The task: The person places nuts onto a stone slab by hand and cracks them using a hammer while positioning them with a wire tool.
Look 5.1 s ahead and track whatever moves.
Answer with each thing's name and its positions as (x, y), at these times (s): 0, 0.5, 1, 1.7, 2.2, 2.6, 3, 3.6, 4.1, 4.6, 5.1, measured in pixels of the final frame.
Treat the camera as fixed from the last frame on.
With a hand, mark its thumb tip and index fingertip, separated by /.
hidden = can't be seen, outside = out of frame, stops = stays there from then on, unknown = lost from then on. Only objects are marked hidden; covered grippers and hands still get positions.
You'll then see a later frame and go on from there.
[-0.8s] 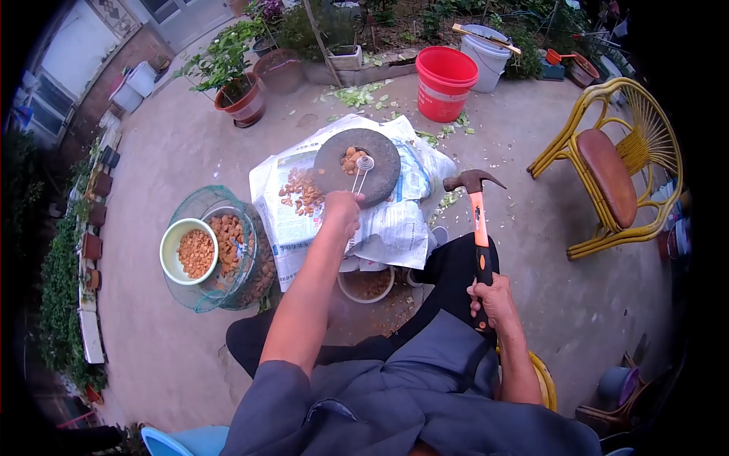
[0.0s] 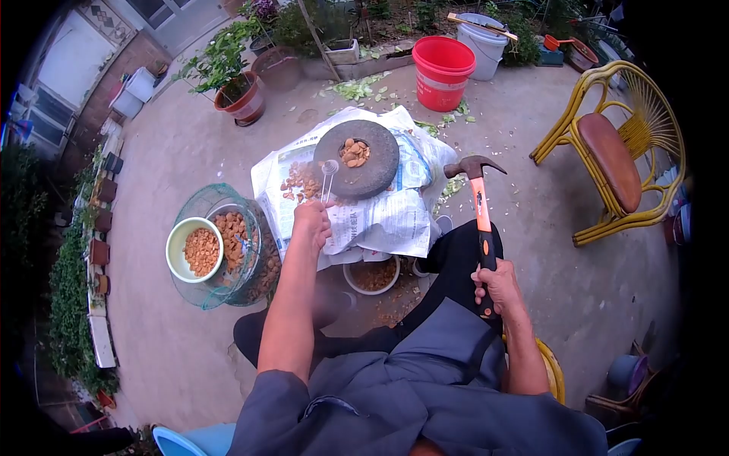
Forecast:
claw hammer with orange and black handle: (483, 220) (481, 220) (478, 219) (478, 219) (477, 218) (368, 196) (419, 179) (475, 221) (478, 221) (475, 222) (392, 179)
wire loop tool: (328, 180) (330, 185) (340, 170) (338, 169) (331, 186) (332, 186) (316, 189) (339, 164) (328, 176) (327, 181) (331, 187)
left hand: (323, 204)/(332, 202) (322, 206)/(331, 205) (330, 188)/(339, 191) (330, 187)/(336, 191) (326, 208)/(334, 206) (324, 206)/(332, 205) (312, 210)/(319, 207) (332, 186)/(340, 187) (320, 196)/(328, 199) (324, 203)/(332, 203) (327, 213)/(337, 211)
right hand: (476, 274)/(482, 273) (476, 273)/(482, 273) (474, 274)/(479, 273) (474, 273)/(480, 274) (472, 275)/(476, 276) (397, 244)/(404, 239) (429, 245)/(436, 238) (473, 279)/(476, 280) (474, 280)/(481, 280) (472, 279)/(479, 279) (403, 237)/(411, 234)

